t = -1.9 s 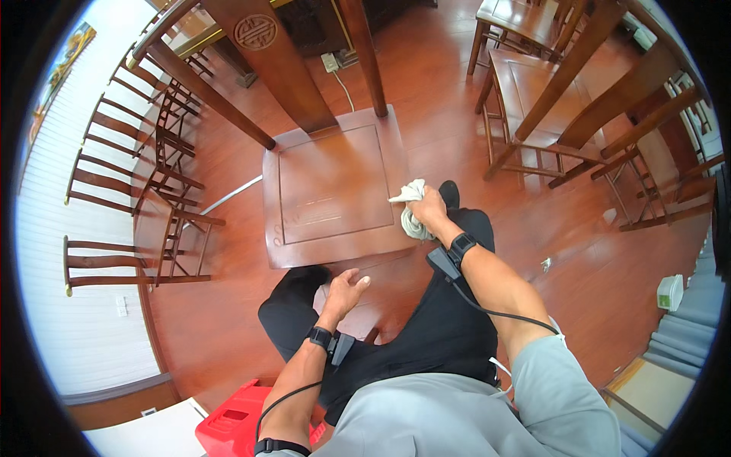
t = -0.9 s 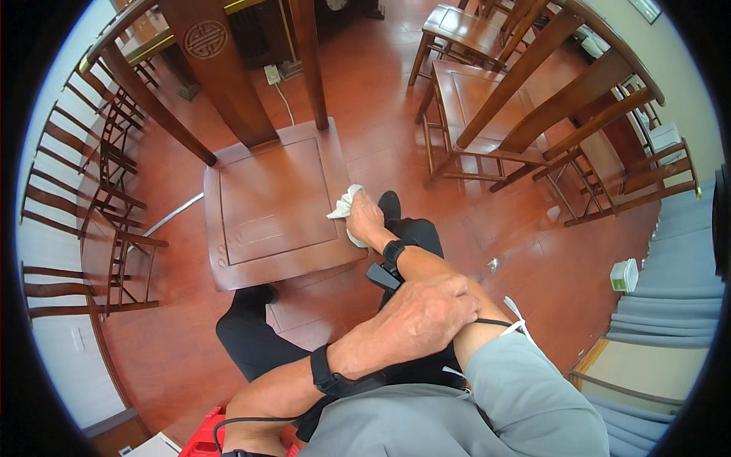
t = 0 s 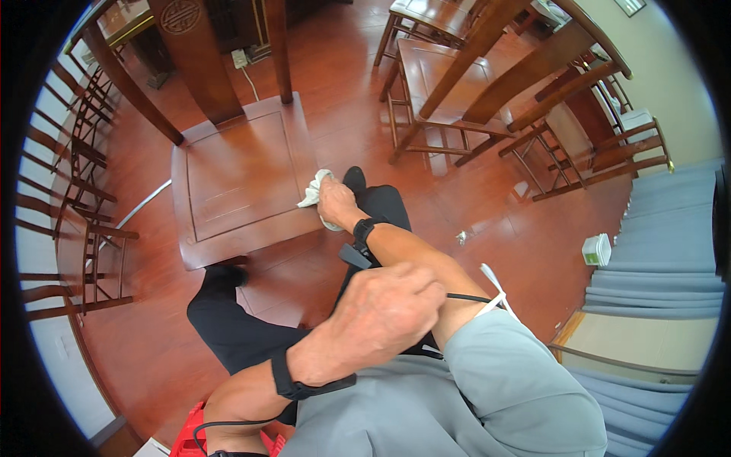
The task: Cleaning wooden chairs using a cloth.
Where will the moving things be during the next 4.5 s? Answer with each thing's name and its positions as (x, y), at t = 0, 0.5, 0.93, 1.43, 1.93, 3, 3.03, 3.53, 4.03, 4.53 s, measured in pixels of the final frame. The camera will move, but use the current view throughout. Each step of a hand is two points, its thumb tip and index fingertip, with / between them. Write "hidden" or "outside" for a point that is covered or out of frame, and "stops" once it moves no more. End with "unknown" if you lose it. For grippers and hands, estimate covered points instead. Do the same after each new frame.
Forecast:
left hand: (425, 305)/(438, 298) (344, 289)/(352, 280) (389, 289)/(399, 273) (465, 315)/(466, 307) (503, 308)/(479, 308) (491, 298)/(476, 308) (493, 298)/(479, 306) (489, 339)/(480, 333) (471, 353)/(474, 341) (363, 278)/(362, 258)

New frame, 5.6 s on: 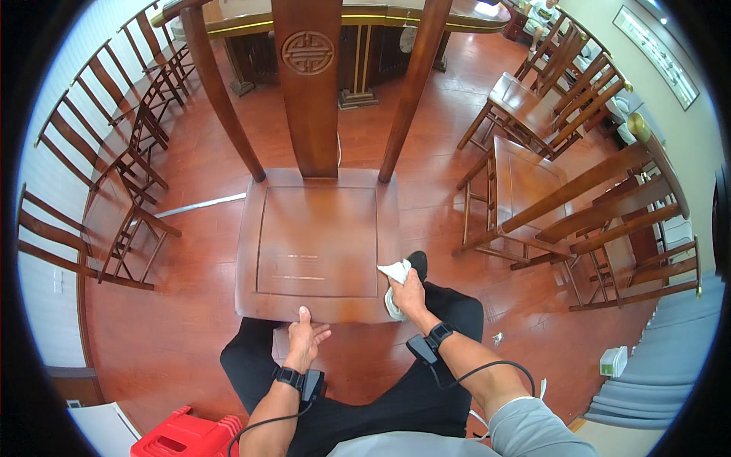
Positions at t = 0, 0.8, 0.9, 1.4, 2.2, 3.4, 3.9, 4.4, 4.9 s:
white cleaning cloth: (394, 283) (308, 227) (310, 225) (364, 306) (371, 189) (343, 250) (288, 226) (268, 228) (336, 297)
left hand: (302, 307)/(316, 316) (316, 318)/(287, 280) (317, 319)/(287, 282) unknown
right hand: (388, 278)/(402, 271) (298, 249)/(290, 236) (300, 242)/(291, 227) (354, 331)/(340, 306) (359, 187)/(363, 169) (358, 248)/(368, 215) (280, 250)/(278, 227) (261, 246)/(252, 235) (344, 314)/(335, 307)

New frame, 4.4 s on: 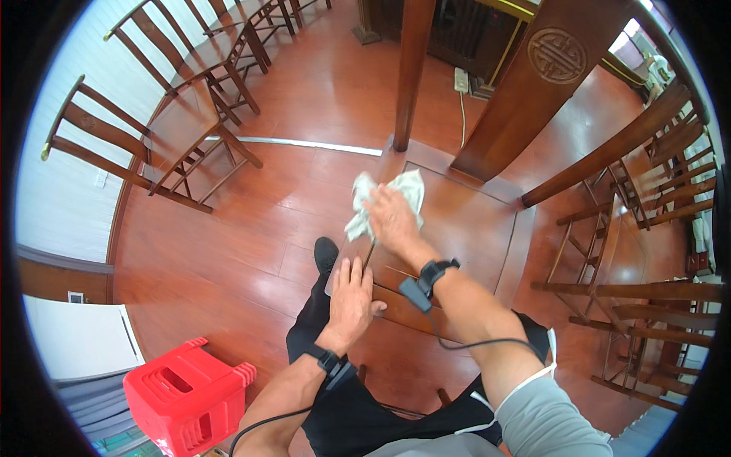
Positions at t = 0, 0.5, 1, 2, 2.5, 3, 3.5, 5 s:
white cleaning cloth: (386, 202) (436, 301) (495, 235) (495, 244) (447, 263) (409, 236) (428, 267) (434, 288)
left hand: (380, 306)/(370, 267) (395, 326)/(385, 306) (385, 308)/(372, 265) (391, 306)/(377, 253) (390, 305)/(375, 252) (385, 309)/(374, 254) (501, 377)/(509, 357) (484, 456)/(487, 446)
right hand: (372, 218)/(365, 203) (436, 321)/(431, 311) (494, 243)/(496, 230) (487, 253)/(494, 240) (437, 280)/(437, 265) (398, 253)/(394, 237) (419, 289)/(414, 272) (428, 307)/(421, 289)

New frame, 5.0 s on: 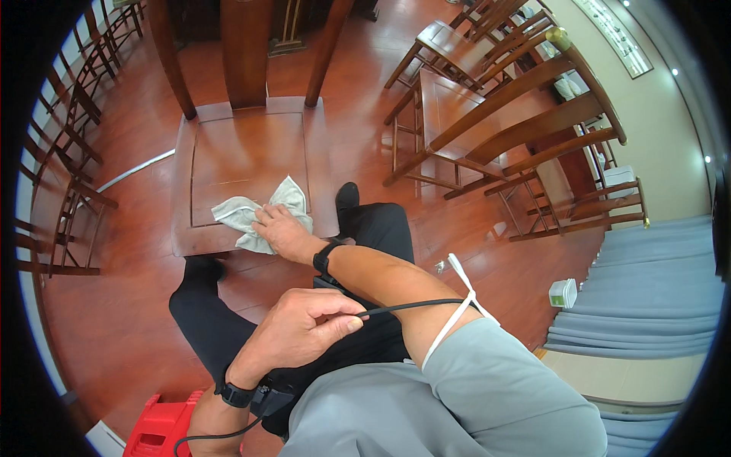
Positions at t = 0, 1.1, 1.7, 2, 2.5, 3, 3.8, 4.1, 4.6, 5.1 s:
white cleaning cloth: (264, 215) (264, 214) (261, 218) (269, 213) (272, 207) (290, 126) (294, 156) (291, 176) (239, 91) (239, 91)
left hand: (359, 324)/(358, 313) (474, 323)/(481, 315) (494, 336)/(470, 314) (496, 299)/(483, 294) (239, 241)/(232, 226) (225, 205)/(211, 183) (226, 206)/(212, 183) (228, 205)/(214, 182) stops
right hand: (267, 234)/(254, 222) (264, 240)/(258, 226) (262, 239)/(254, 223) (277, 232)/(265, 219) (277, 214)/(268, 204) (291, 126)/(293, 117) (291, 183)/(294, 155) (304, 203)/(290, 166) (299, 96)/(259, 66) (275, 95)/(253, 65)

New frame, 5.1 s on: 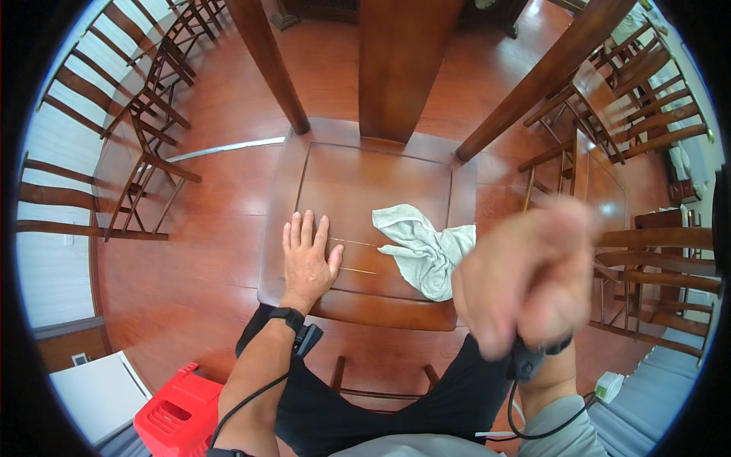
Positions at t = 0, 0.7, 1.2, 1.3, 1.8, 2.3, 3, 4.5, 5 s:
white cleaning cloth: (425, 249) (416, 243) (446, 216) (448, 211) (390, 192) (356, 175) (413, 198) (295, 296) (394, 302)
left hand: (337, 244)/(323, 216) (335, 245)/(323, 217) (339, 243)/(326, 215) (337, 244)/(323, 216) (338, 248)/(323, 219) (340, 247)/(326, 219) (338, 246)/(325, 217) (296, 306)/(289, 285) (307, 301)/(291, 272)
right hand: (499, 299)/(464, 189) (412, 264)/(399, 235) (455, 191)/(461, 183) (453, 196)/(469, 178) (388, 216)/(396, 181) (359, 197)/(363, 164) (411, 216)/(421, 183) (314, 303)/(307, 282) (400, 316)/(399, 289)

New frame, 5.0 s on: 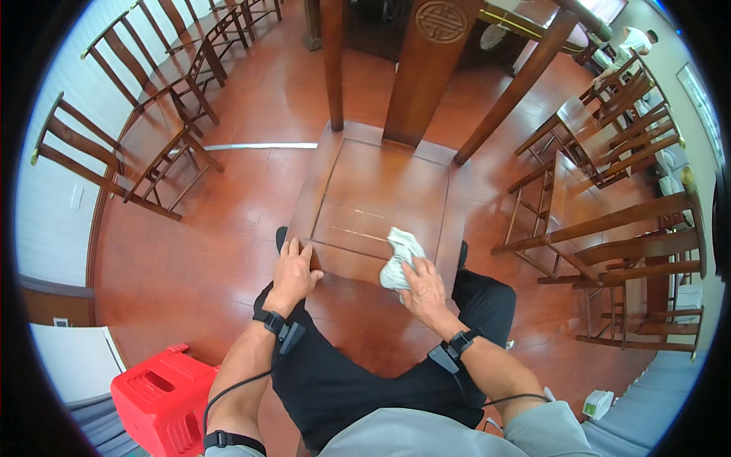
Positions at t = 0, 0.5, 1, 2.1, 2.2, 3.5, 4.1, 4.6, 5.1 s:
white cleaning cloth: (401, 259) (340, 242) (332, 222) (351, 232) stops
left hand: (320, 272)/(310, 244) (320, 296)/(310, 270) (342, 292)/(336, 271) (465, 392)/(464, 382) (459, 393)/(457, 383) (532, 435)/(541, 430) (557, 426)/(550, 424) (554, 418)/(551, 408) (493, 374)/(510, 348)
right hand: (401, 294)/(401, 267) (345, 272)/(343, 246) (341, 250)/(334, 223) (373, 239)/(374, 236) (370, 239)/(371, 237) (336, 263)/(336, 258) (347, 264)/(353, 263) (352, 261)/(355, 260) (365, 275)/(351, 249)

